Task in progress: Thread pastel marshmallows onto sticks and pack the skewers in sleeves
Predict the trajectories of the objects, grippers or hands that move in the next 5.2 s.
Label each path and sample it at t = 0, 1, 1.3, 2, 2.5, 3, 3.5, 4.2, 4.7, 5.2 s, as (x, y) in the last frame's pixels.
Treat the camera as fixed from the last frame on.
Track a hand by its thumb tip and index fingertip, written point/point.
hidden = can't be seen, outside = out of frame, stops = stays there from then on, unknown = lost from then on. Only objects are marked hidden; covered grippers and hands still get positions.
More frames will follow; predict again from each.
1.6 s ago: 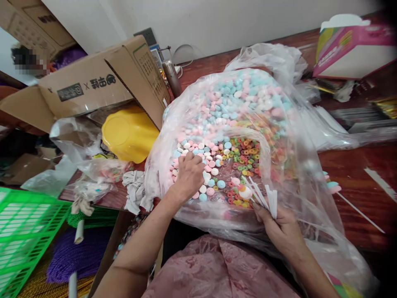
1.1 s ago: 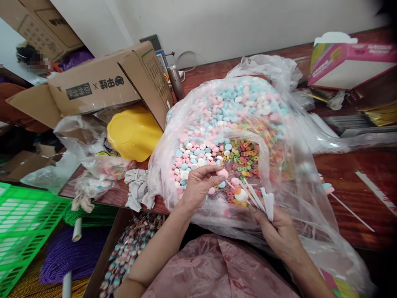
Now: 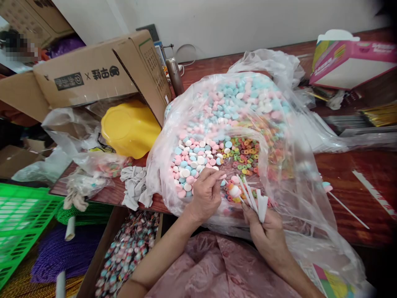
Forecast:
bundle of white sticks: (259, 205) (254, 205) (296, 216) (303, 212) (307, 210) (307, 209) (308, 211) (305, 221) (274, 217) (264, 213)
skewer with pink and white marshmallows: (236, 192) (243, 197) (273, 209) (279, 206) (282, 205) (282, 204) (283, 206) (282, 210) (256, 211) (247, 205)
pink marshmallow: (222, 180) hidden hidden hidden (274, 194) (275, 194) (276, 196) (274, 199) (247, 202) (239, 197)
left hand: (221, 179)/(228, 173) (238, 191)/(248, 184) (268, 207)/(281, 204) (214, 194)/(211, 197) (217, 188)/(215, 190) (234, 182)/(231, 184) (228, 179)/(227, 184) (240, 191)/(241, 192) (237, 192)/(228, 183) (234, 187)/(230, 174)
right hand: (244, 208)/(244, 218) (246, 209)/(238, 213) (262, 213)/(256, 210) unknown

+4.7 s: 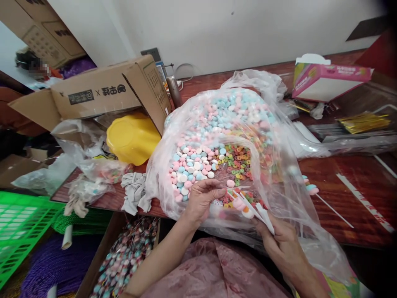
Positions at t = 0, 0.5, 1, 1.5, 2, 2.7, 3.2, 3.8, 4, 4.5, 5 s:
bundle of white sticks: (263, 216) (254, 213) (264, 218) (285, 211) (279, 211) (271, 210) (259, 212) (258, 216) (250, 215) (258, 213) (250, 211)
skewer with pink and white marshmallows: (247, 211) (239, 206) (246, 210) (263, 203) (258, 205) (252, 206) (241, 207) (241, 211) (234, 212) (236, 208) (228, 209)
pink marshmallow: (239, 203) (232, 199) (243, 205) (256, 196) (252, 197) (245, 199) (234, 201) (235, 203) (228, 205) (229, 200) (223, 201)
pink marshmallow: hidden hidden hidden hidden hidden hidden (219, 181) (215, 187) (215, 188) (217, 191) (213, 187)
left hand: (227, 192)/(221, 185) (225, 188)/(222, 177) (247, 209)/(240, 203) (233, 185)/(232, 184) (206, 167)/(208, 166) (207, 168)/(206, 172) (225, 188)/(222, 177) (223, 195)/(216, 186) (220, 196)/(215, 186) (219, 194)/(220, 191) (214, 188)/(214, 181)
right hand: (254, 220)/(245, 216) (246, 217)/(237, 214) (250, 218)/(249, 228) (266, 212)/(262, 212) unknown

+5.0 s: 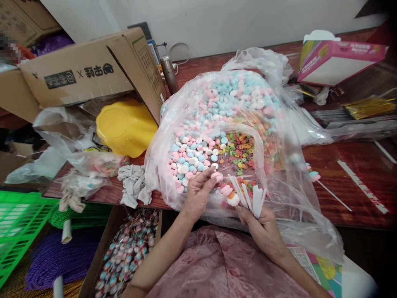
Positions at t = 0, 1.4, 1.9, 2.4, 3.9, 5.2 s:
bundle of white sticks: (255, 200) hidden (290, 198) hidden (254, 204) (284, 193)
skewer with pink and white marshmallows: (233, 199) (337, 183) stops
skewer with white and blue marshmallows: hidden hidden hidden hidden (229, 191) (259, 180)
pink marshmallow: (226, 190) (329, 176) stops
pink marshmallow: (216, 177) (318, 165) stops
white marshmallow: hidden hidden (178, 163) hidden (213, 174) (259, 180)
left hand: (218, 179)/(217, 171) (188, 163)/(188, 160) (181, 164)/(177, 160) (181, 178)/(191, 173) (217, 178)/(215, 168) (230, 160)/(233, 159)

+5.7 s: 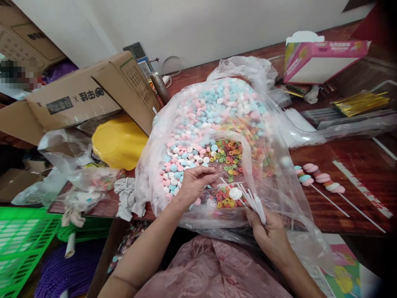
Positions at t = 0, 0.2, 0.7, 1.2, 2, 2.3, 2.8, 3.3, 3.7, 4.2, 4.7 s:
bundle of white sticks: (258, 208) (252, 212) (238, 212) (248, 214) (263, 207) (262, 207) (258, 205) (252, 212) (247, 213) (244, 216) (241, 210)
skewer with white and blue marshmallows: (236, 194) (229, 197) (222, 199) (229, 205) (245, 198) (244, 199) (241, 197) (233, 203) (234, 204) (229, 205) (226, 200)
white marshmallow: (235, 194) (229, 197) (222, 199) (230, 206) (245, 198) (244, 199) (241, 197) (233, 203) (234, 205) (229, 205) (226, 201)
left hand: (220, 175)/(218, 173) (212, 184)/(209, 180) (207, 190)/(209, 182) (228, 205)/(229, 202) (205, 163)/(203, 167) (206, 162)/(206, 165) (205, 163)/(212, 164) (209, 180)/(208, 174) (214, 189)/(209, 177) (210, 187)/(213, 183) (214, 185)/(212, 171)
right hand: (247, 210)/(239, 205) (241, 214)/(233, 208) (238, 218)/(228, 212) (236, 216)/(229, 214) (253, 210)/(246, 203) (252, 211)/(244, 204) (249, 210)/(241, 203) (244, 216)/(234, 210) (246, 219)/(234, 211) (239, 222)/(228, 212) (234, 215)/(225, 211)

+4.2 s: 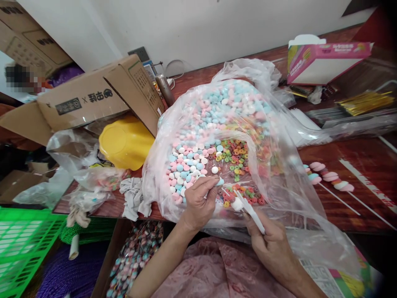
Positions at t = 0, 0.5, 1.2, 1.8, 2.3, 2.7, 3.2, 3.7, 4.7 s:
bundle of white sticks: (253, 214) (251, 208) (261, 210) (296, 203) (297, 205) (296, 207) (274, 215) (269, 217) (300, 207)
skewer with white and blue marshmallows: (238, 204) (234, 199) (244, 202) (274, 195) (274, 198) (273, 198) (252, 205) (244, 205) (274, 198)
white marshmallow: (238, 204) (234, 199) (244, 202) (275, 196) (274, 199) (274, 199) (252, 206) (245, 206) (274, 199)
blue marshmallow: (220, 181) (217, 178) (247, 181) (266, 183) (266, 186) (265, 186) (243, 194) (236, 193) (268, 188)
left hand: (219, 186)/(222, 181) (223, 183)/(221, 169) (241, 197)/(250, 190) (213, 172)/(211, 176) (213, 167)/(216, 170) (218, 167)/(220, 172) (238, 185)/(234, 176) (227, 189)/(222, 173) (192, 191)/(193, 189)
right hand: (249, 220)/(237, 211) (243, 213)/(233, 209) (248, 215)/(241, 214) (280, 209)/(275, 201) (281, 212)/(276, 209) (281, 213)/(276, 211) (261, 218)/(255, 220) (252, 220)/(251, 229) (276, 211)/(275, 209)

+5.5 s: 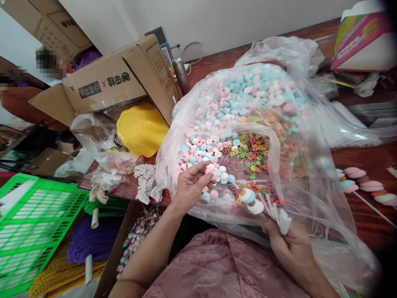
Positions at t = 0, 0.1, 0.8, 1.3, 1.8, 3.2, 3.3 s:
bundle of white sticks: (280, 218) (265, 219) (271, 223) (263, 219) (259, 222) (267, 221) (266, 221)
skewer with white and blue marshmallows: (255, 206) (244, 208) (249, 209) (247, 208) stops
white marshmallow: (256, 207) (245, 208) (250, 210) (247, 209) stops
blue marshmallow: (247, 196) (237, 198) (241, 200) (239, 201) (237, 203) (238, 198) (238, 198)
pink marshmallow: (210, 170) (217, 175) (215, 178) (223, 188) (220, 189) (226, 184) (226, 184)
left hand: (213, 175)/(212, 165) (219, 177)/(218, 167) (215, 180)/(215, 171) (229, 193)/(227, 179) (229, 196)/(223, 182) (229, 194)/(228, 182) (229, 194)/(229, 183)
right hand: (263, 220)/(263, 230) (257, 222)/(253, 228) (259, 223)/(250, 217) (261, 220)/(249, 215) (263, 226)/(248, 217) (253, 223)/(252, 232) (254, 223)/(251, 231)

